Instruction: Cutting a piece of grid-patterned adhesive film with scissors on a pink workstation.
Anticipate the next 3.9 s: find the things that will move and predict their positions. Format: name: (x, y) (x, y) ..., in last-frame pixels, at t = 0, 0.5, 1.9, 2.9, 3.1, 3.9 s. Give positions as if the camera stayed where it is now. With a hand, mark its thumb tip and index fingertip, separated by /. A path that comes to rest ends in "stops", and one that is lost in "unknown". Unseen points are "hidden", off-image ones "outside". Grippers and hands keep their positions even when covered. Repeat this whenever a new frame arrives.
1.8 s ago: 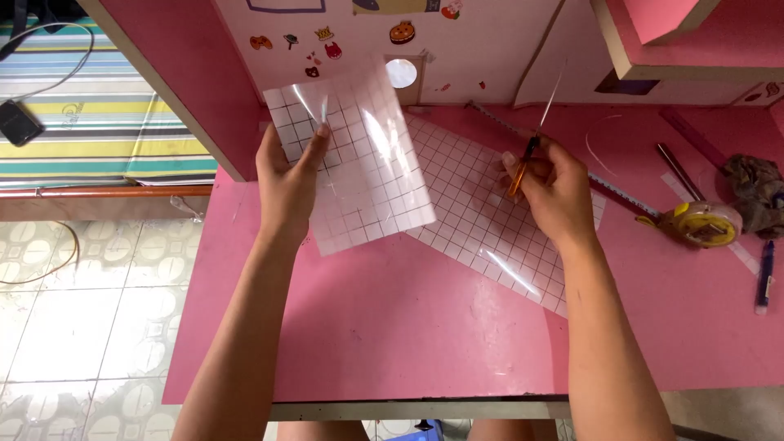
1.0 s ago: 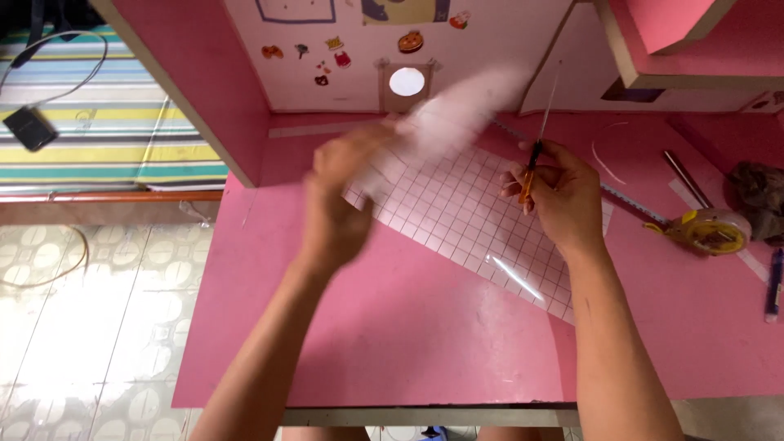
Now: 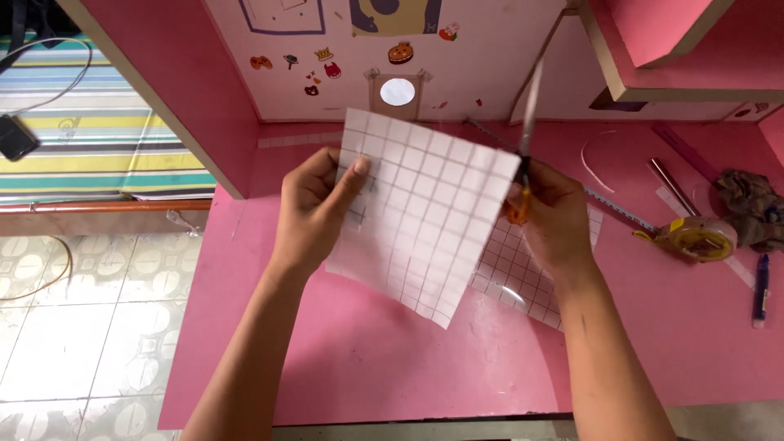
small white grid-patterned film sheet: (416, 214) (436, 250) (422, 251) (409, 252) (408, 252) (419, 230)
scissors with orange and black handles: (524, 157) (545, 157) (552, 166) (546, 167) (537, 173) (534, 173)
left hand: (364, 162)/(364, 180) (403, 205)/(393, 218) (396, 207)/(388, 216) (387, 205)/(383, 210) (387, 205)/(383, 210) (409, 198)/(383, 166)
right hand: (502, 187)/(503, 171) (521, 199)/(511, 164) (522, 203)/(515, 179) (507, 189)/(524, 166) (514, 199)/(519, 179) (467, 211)/(485, 190)

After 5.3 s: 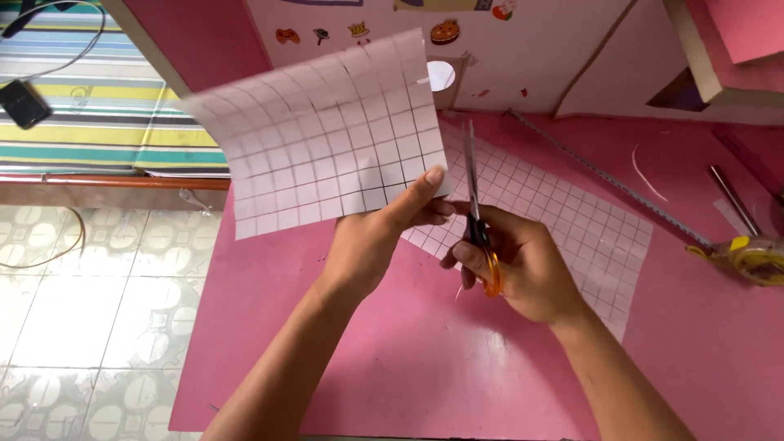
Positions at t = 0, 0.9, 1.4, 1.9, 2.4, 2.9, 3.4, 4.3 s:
small white grid-patterned film sheet: (331, 141) (342, 136) (408, 157) (415, 159) stops
scissors with orange and black handles: (475, 220) (470, 229) (497, 245) stops
left hand: (451, 164)/(455, 206) (438, 174)/(432, 172) (478, 191)/(464, 227) (480, 201)/(475, 233) (482, 201)/(463, 240) (482, 201)/(466, 239) (483, 203)/(469, 238) (487, 202)/(472, 242)
right hand: (450, 248)/(445, 211) (457, 255)/(442, 250) (498, 283)/(451, 247) (501, 288)/(452, 241) (500, 284)/(455, 258) (498, 285)/(460, 266) stops

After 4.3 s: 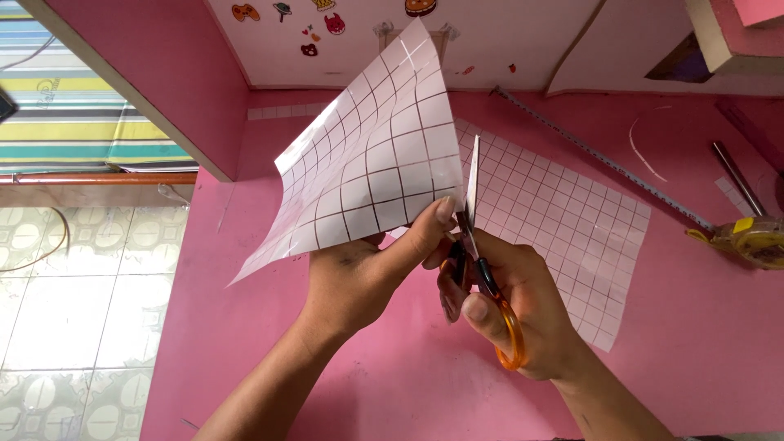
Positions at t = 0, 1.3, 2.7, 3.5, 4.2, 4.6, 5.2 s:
small white grid-patterned film sheet: (365, 157) (363, 154) (340, 136) stops
left hand: (451, 200)/(437, 247) (448, 197)/(441, 235) (449, 198)/(436, 238) (443, 202)/(431, 225) (444, 203)/(441, 222) stops
right hand: (467, 300)/(432, 272) (463, 299)/(435, 281) (456, 303)/(440, 287) (453, 304)/(439, 290) (451, 304)/(441, 292) stops

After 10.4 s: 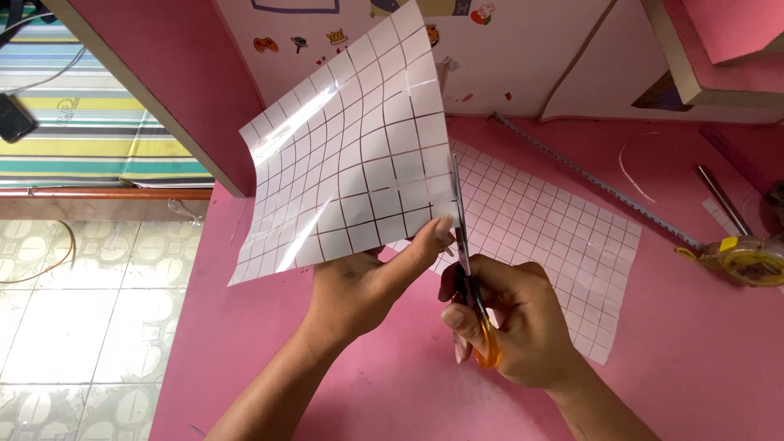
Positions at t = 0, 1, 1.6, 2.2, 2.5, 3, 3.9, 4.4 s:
small white grid-patterned film sheet: (344, 152) (317, 143) (320, 142) (312, 152) (282, 157) (288, 163) stops
scissors with orange and black handles: (466, 263) (466, 264) (464, 263) (451, 269) (458, 269) (468, 269) (476, 266) (476, 265)
left hand: (446, 218)/(440, 236) (447, 221)/(439, 236) (446, 221)/(440, 239) (392, 191)/(394, 172) (417, 206)/(413, 209) (410, 227)/(427, 224) (453, 224)/(423, 264) (450, 232)/(429, 248)
right hand: (441, 310)/(449, 305) (440, 310)/(449, 307) (439, 311)/(447, 305) (426, 317)/(438, 309) (437, 319)/(436, 308) (451, 315)/(440, 301) (459, 311)/(448, 299) (457, 311)/(449, 302)

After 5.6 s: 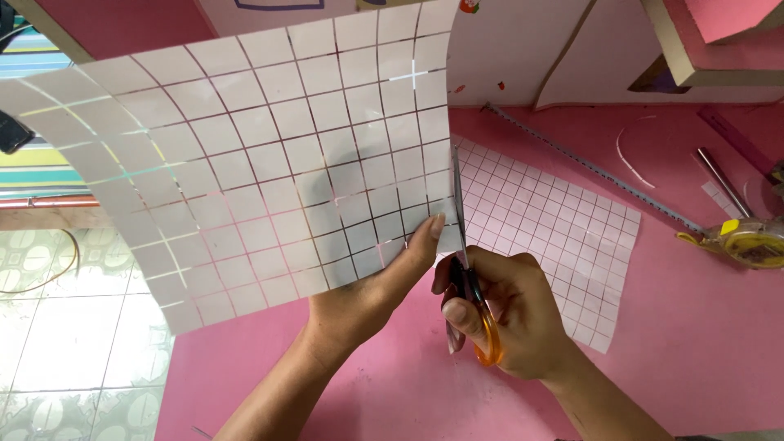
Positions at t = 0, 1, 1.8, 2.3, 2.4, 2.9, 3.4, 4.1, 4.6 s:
left hand: (399, 232)/(430, 218) (416, 227)/(430, 212) (409, 228)/(428, 214) (408, 229)/(428, 216) (403, 230)/(428, 217) (414, 227)/(428, 214) stops

